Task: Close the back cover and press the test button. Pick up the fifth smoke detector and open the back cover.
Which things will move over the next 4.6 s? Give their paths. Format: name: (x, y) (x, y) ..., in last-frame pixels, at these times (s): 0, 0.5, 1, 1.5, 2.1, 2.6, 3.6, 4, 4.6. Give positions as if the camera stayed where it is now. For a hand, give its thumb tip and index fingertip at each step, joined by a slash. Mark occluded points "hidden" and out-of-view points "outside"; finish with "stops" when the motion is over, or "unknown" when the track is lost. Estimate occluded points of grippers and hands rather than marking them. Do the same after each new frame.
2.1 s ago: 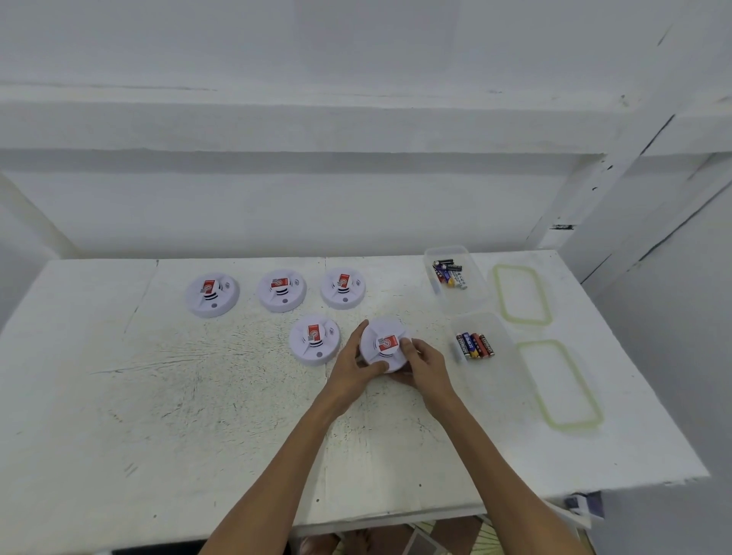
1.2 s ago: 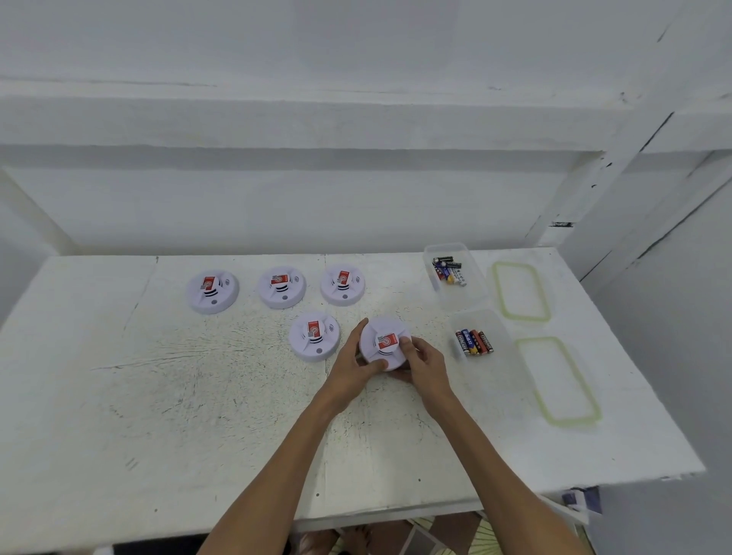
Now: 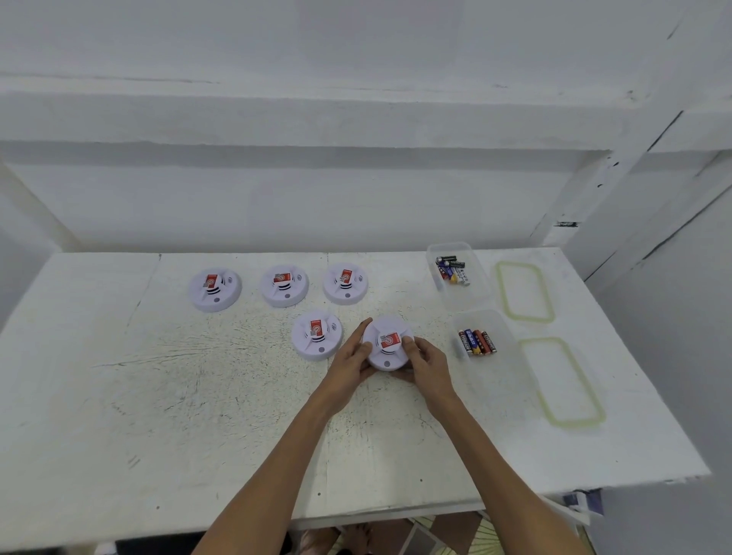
white round smoke detector: (388, 342) (388, 343) (388, 344) (388, 343) (388, 344) (387, 344) (220, 338) (226, 340) (214, 344)
left hand: (371, 344)/(376, 322) (371, 344)/(377, 323) (371, 345)/(377, 323) (370, 346)/(378, 324) (371, 346)/(376, 326) (368, 347)/(376, 326) (230, 369)/(211, 332) (241, 365)/(215, 339) (288, 361)/(252, 314)
right hand: (406, 340)/(396, 341) (406, 339)/(397, 338) (406, 339)/(396, 339) (405, 340)/(396, 341) (405, 339)/(397, 341) (402, 340)/(394, 341) (221, 360)/(232, 328) (234, 358)/(244, 336) (312, 332)/(316, 311)

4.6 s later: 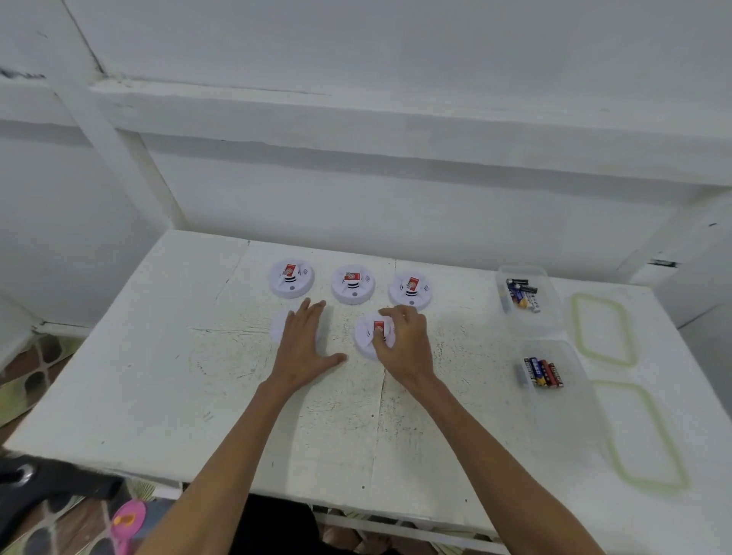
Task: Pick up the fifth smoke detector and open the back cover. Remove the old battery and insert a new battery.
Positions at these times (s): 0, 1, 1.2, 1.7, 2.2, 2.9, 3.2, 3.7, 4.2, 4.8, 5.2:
white round smoke detector: (375, 335) (407, 318) (426, 324) (445, 341) (464, 343) (459, 343) (443, 333) (441, 329) (449, 338) (457, 338) (457, 339)
white plastic back cover plate: hidden hidden hidden (465, 260) (485, 253) (481, 251) (493, 230) (487, 283) stops
black AA battery: hidden hidden hidden hidden hidden hidden (446, 322) (445, 317) (455, 329) (465, 334) (465, 335)
blue and yellow AA battery: hidden hidden hidden hidden hidden hidden (448, 316) (447, 310) (462, 324) (473, 335) (473, 338)
left hand: (350, 355)/(323, 306) (405, 331)/(395, 296) (423, 326)/(417, 305) (432, 315)/(461, 335) (449, 312)/(478, 329) (449, 313)/(480, 332) (433, 305)/(462, 320) (444, 307)/(459, 319) (451, 330)/(456, 327) (454, 327)/(460, 322) (453, 324)/(459, 311)
right hand: (376, 331)/(383, 312) (409, 341)/(425, 315) (439, 344)/(449, 324) (455, 342)/(476, 346) (445, 336)/(487, 334) (450, 338)/(478, 335) (496, 338)/(494, 341) (487, 375)/(492, 365) (471, 354)/(480, 340) (470, 348)/(486, 334) (466, 346)/(477, 327)

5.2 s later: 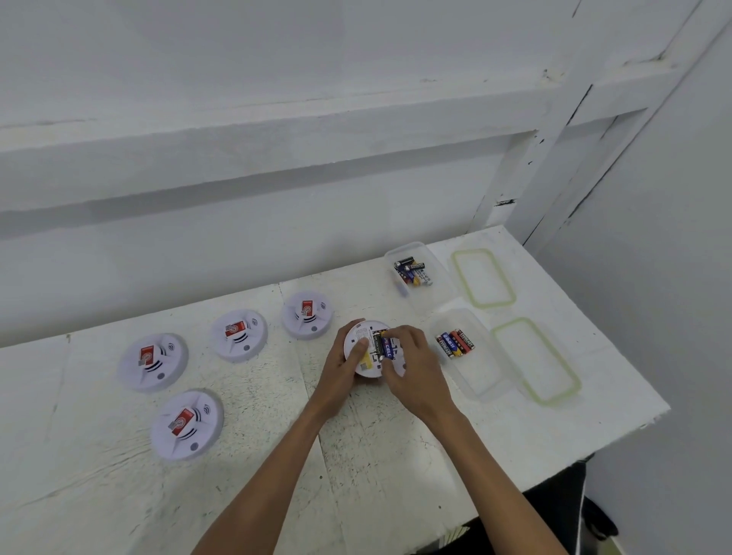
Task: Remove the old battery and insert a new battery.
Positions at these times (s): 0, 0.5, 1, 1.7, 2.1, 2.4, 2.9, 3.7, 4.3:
black AA battery: (379, 344) hidden hidden (378, 358) (422, 330) (471, 333) hidden hidden hidden
blue and yellow AA battery: (388, 346) hidden hidden hidden (390, 357) (390, 357) (391, 356) (390, 362) (392, 346)
right hand: (385, 358)/(387, 334) (363, 374)/(374, 342) (362, 377)/(372, 341) (379, 368)/(368, 352) (424, 332)/(422, 327) (478, 347)/(473, 343) (437, 334)/(431, 329) (389, 335)/(398, 337) (387, 342)/(391, 333)

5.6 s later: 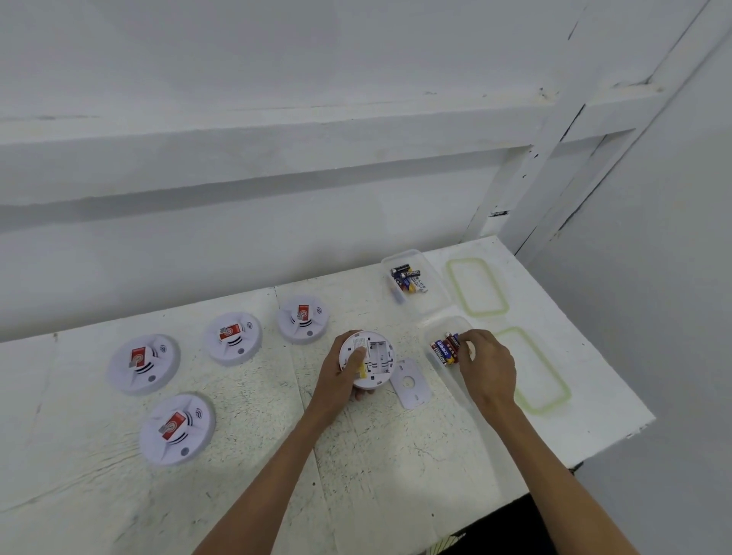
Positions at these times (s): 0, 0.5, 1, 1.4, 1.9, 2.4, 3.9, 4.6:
white round smoke detector: (367, 359) (368, 344) (365, 340) stops
black and silver AA battery: hidden hidden hidden (411, 262) (391, 298) (379, 328) (379, 334) (379, 334)
black and silver AA battery: hidden hidden hidden hidden hidden hidden (399, 270) (388, 290)
left hand: (361, 348)/(365, 336) (362, 331)/(364, 318) (360, 328)/(360, 315) (360, 329)/(360, 314) (361, 328)/(364, 316) (356, 327)/(361, 313) stops
right hand: (469, 347)/(461, 343) (435, 298)/(423, 291) (419, 276)/(409, 269) (417, 267)/(409, 256) (389, 303)/(390, 294) (377, 329)/(377, 321) (394, 272)/(404, 268) (385, 300)/(384, 288)

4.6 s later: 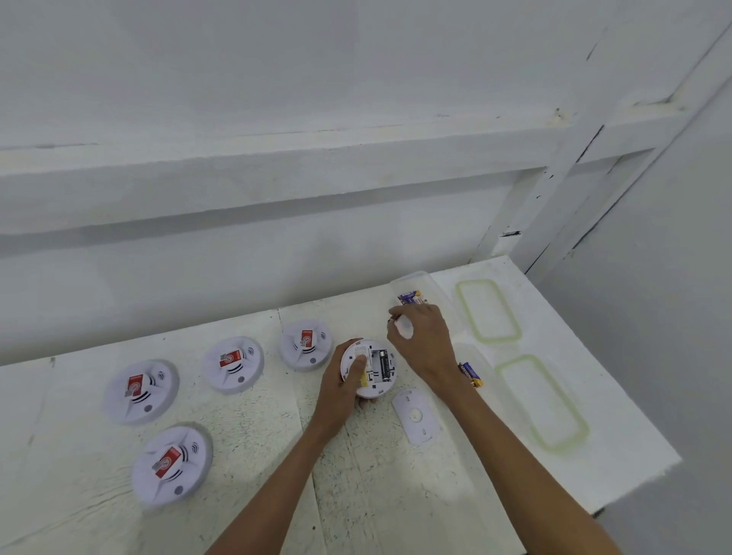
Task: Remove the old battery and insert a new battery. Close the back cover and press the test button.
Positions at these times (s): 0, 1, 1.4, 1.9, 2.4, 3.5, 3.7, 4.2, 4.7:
white round smoke detector: (368, 368) (370, 371) (369, 370) (367, 372) (359, 396) (362, 401) stops
white plastic back cover plate: (416, 415) (416, 415) (416, 415) (402, 401) (410, 406) (366, 395) stops
black and silver AA battery: (385, 365) (386, 364) (384, 363) (383, 370) (377, 392) hidden hidden hidden hidden
black and silver AA battery: (396, 317) (377, 365) (375, 364) (374, 372) (368, 394) hidden hidden hidden hidden
left hand: (360, 357)/(363, 343) (360, 359)/(362, 343) (359, 358)/(362, 343) (357, 368)/(361, 347) (347, 406)/(347, 377) (334, 380)/(353, 371) (335, 378)/(354, 370) (346, 396)/(353, 371) (349, 395)/(351, 371)
right hand: (392, 328)/(392, 315) (373, 382)/(385, 353) (375, 369)/(383, 355) (395, 434)/(403, 406) (404, 436)/(416, 417) (358, 421)/(367, 375) (356, 422)/(365, 368) (359, 417)/(374, 364) (362, 435)/(384, 378)

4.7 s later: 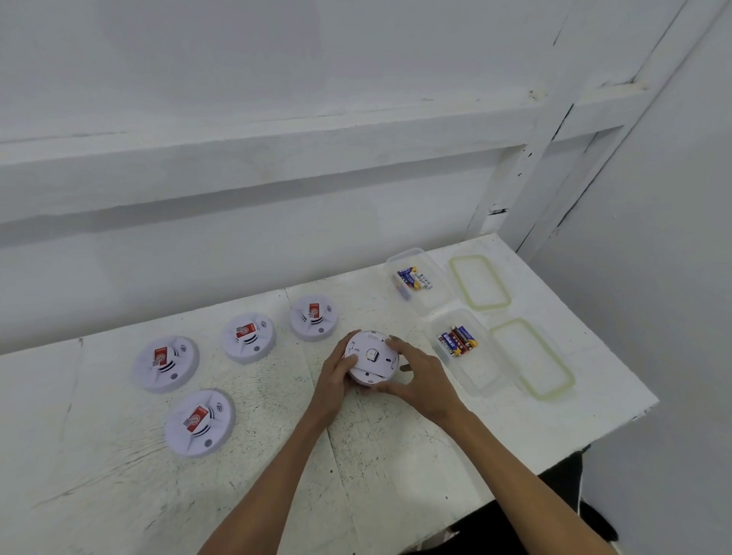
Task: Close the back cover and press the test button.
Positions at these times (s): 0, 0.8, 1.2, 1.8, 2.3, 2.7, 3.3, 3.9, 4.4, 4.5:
white round smoke detector: (371, 358) (372, 356) (373, 356) (374, 351) (386, 352) (382, 346) (378, 354) (374, 346) stops
left hand: (356, 355)/(356, 337) (355, 362)/(361, 337) (361, 358)/(364, 333) (343, 345)/(365, 344) (362, 358)/(365, 349) (353, 354)/(363, 347) (365, 359)/(355, 340) (372, 363)/(354, 334) (374, 363)/(357, 327) (374, 364)/(358, 327)
right hand: (371, 383)/(387, 339) (372, 382)/(391, 345) (374, 366)/(392, 341) (379, 355)/(381, 338) (413, 332)/(387, 356) (400, 334)/(401, 336) (390, 324)/(388, 333) (390, 339)/(386, 328) stops

